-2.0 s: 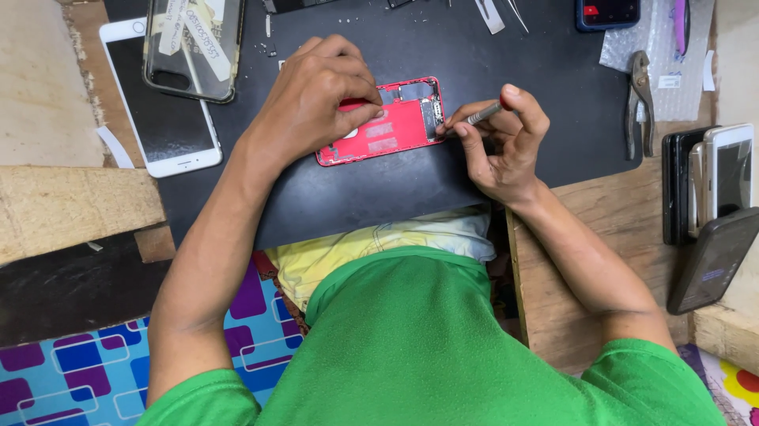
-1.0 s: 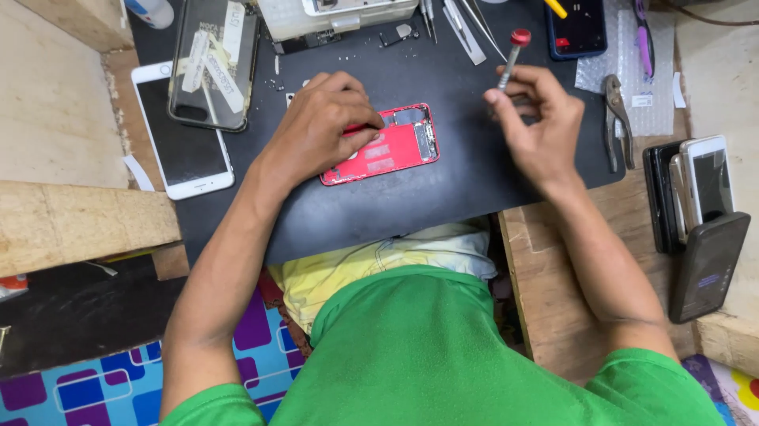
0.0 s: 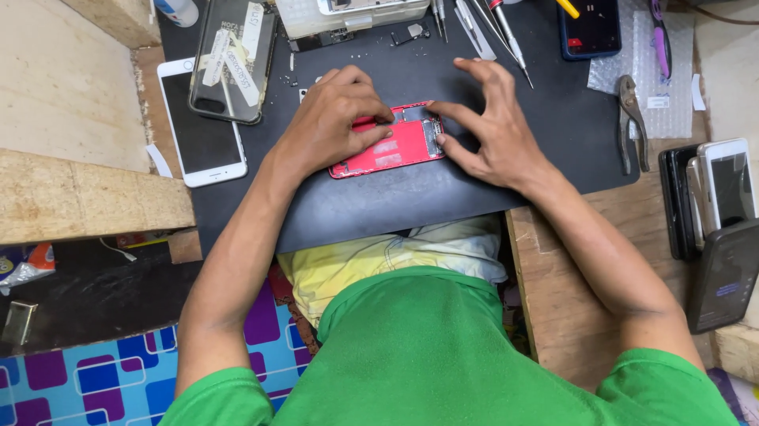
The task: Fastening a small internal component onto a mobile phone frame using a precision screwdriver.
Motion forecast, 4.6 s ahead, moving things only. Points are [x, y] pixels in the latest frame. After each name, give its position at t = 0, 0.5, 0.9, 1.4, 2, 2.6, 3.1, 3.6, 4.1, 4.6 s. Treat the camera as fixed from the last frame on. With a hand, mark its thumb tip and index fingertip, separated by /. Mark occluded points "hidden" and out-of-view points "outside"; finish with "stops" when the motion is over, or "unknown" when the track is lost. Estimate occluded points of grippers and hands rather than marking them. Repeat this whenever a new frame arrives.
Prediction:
left hand: [388, 130]/[388, 119] [407, 132]/[412, 113] [421, 129]/[423, 104] [423, 118]/[428, 103] [429, 122]/[427, 105] [432, 123]/[431, 107] [430, 124]/[430, 107] [428, 124]/[430, 110] [434, 129]/[430, 108] [434, 127]/[432, 105]

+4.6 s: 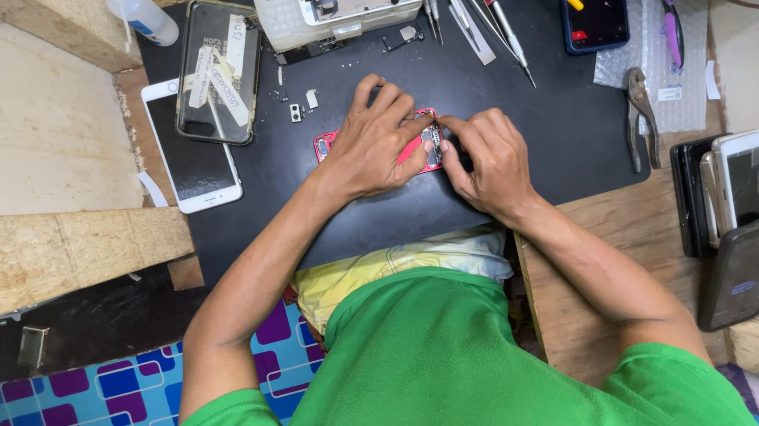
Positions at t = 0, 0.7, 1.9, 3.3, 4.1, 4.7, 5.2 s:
small black and silver phone component: [402, 38] [402, 38] [398, 36] [406, 112] [416, 129] [418, 125] [412, 118]
left hand: [432, 141]/[429, 116] [455, 180]/[425, 118] [367, 190]/[339, 143] [390, 114]/[393, 96] [402, 133]/[402, 106] [406, 128]/[410, 102] [394, 124]/[395, 121]
right hand: [445, 138]/[441, 119] [453, 132]/[440, 123] [425, 31]/[418, 17] [433, 109]/[428, 97] [429, 139]/[438, 108] [422, 133]/[435, 119] [424, 118]/[432, 106]

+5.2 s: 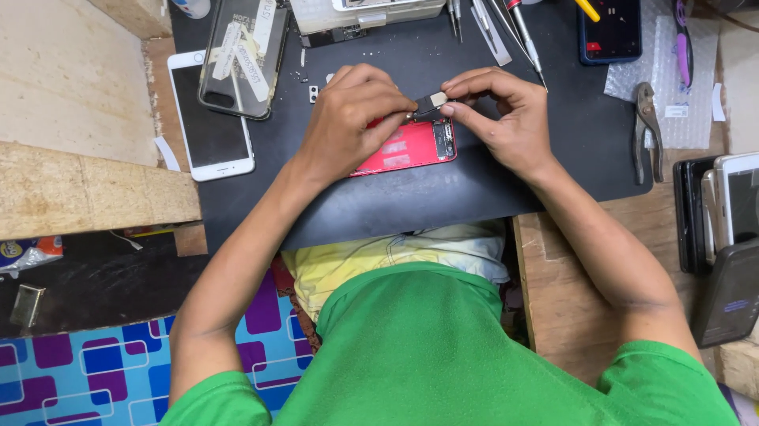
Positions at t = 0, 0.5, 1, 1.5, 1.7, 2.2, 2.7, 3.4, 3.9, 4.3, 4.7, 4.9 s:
left hand: [412, 110]/[413, 107] [415, 121]/[414, 108] [413, 113]/[415, 109] [414, 111]/[413, 109] [413, 110]/[414, 107] [415, 109]/[416, 108] [417, 109]/[417, 110] [416, 109]/[417, 111] [414, 110]/[417, 113] [406, 119]/[416, 116] [408, 126]/[416, 117] [409, 131]/[416, 118]
right hand: [441, 108]/[450, 96] [433, 116]/[440, 102] [462, 89]/[459, 87] [462, 91]/[460, 88] [462, 92]/[460, 89] [462, 92]/[459, 91] [455, 96]/[452, 97] [445, 114]/[451, 110] [445, 115]/[446, 113] [448, 116]/[447, 114] [460, 110]/[455, 109] [461, 110]/[448, 108]

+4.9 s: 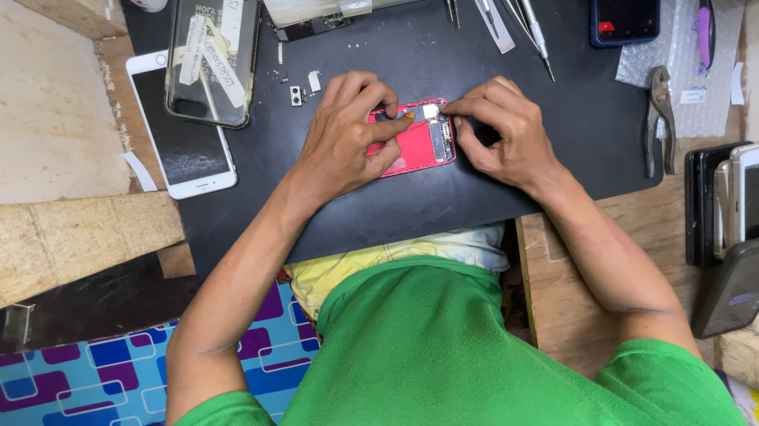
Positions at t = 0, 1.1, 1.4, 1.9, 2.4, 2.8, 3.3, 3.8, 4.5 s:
left hand: [403, 138]/[410, 123] [397, 140]/[409, 123] [397, 137]/[409, 124] [394, 134]/[410, 121] [395, 135]/[405, 121] [392, 130]/[399, 109] [388, 129]/[404, 117] stops

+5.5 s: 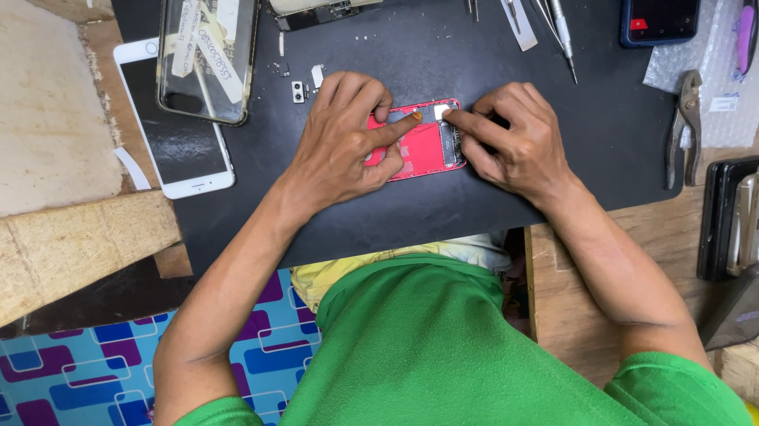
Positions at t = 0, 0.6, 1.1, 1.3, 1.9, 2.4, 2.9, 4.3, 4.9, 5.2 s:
precision screwdriver with red cap: [563, 33] [563, 33] [558, 15] [561, 16] outside [509, 4] outside outside outside [521, 43]
right hand: [469, 118]/[448, 113] [555, 59]/[535, 51] [561, 39]/[574, 8] [559, 35]/[568, 3] [595, 9]/outside [501, 5]/outside outside outside outside [507, 50]/outside

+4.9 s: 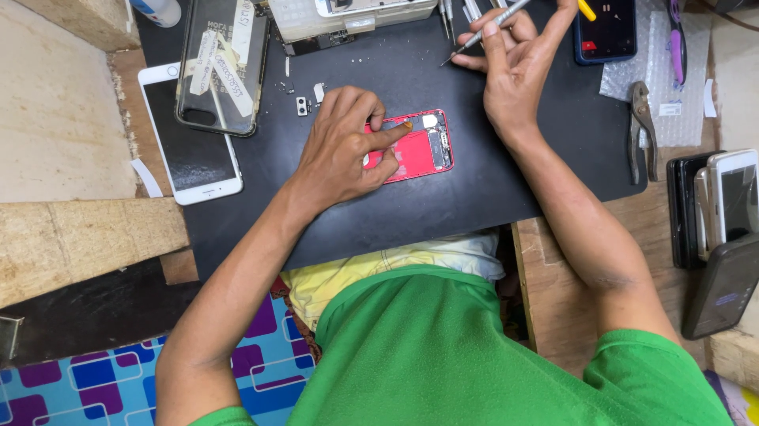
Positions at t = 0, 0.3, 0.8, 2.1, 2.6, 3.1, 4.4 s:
precision screwdriver with red cap: [490, 27] [494, 56] [489, 104] [474, 106] [469, 105] [463, 104] [486, 98]
right hand: [491, 21]/outside [483, 65]/[549, 17] [472, 117]/[530, 77] [459, 116]/[497, 87] [451, 113]/[491, 85] [440, 117]/[483, 79] [470, 107]/[521, 69]

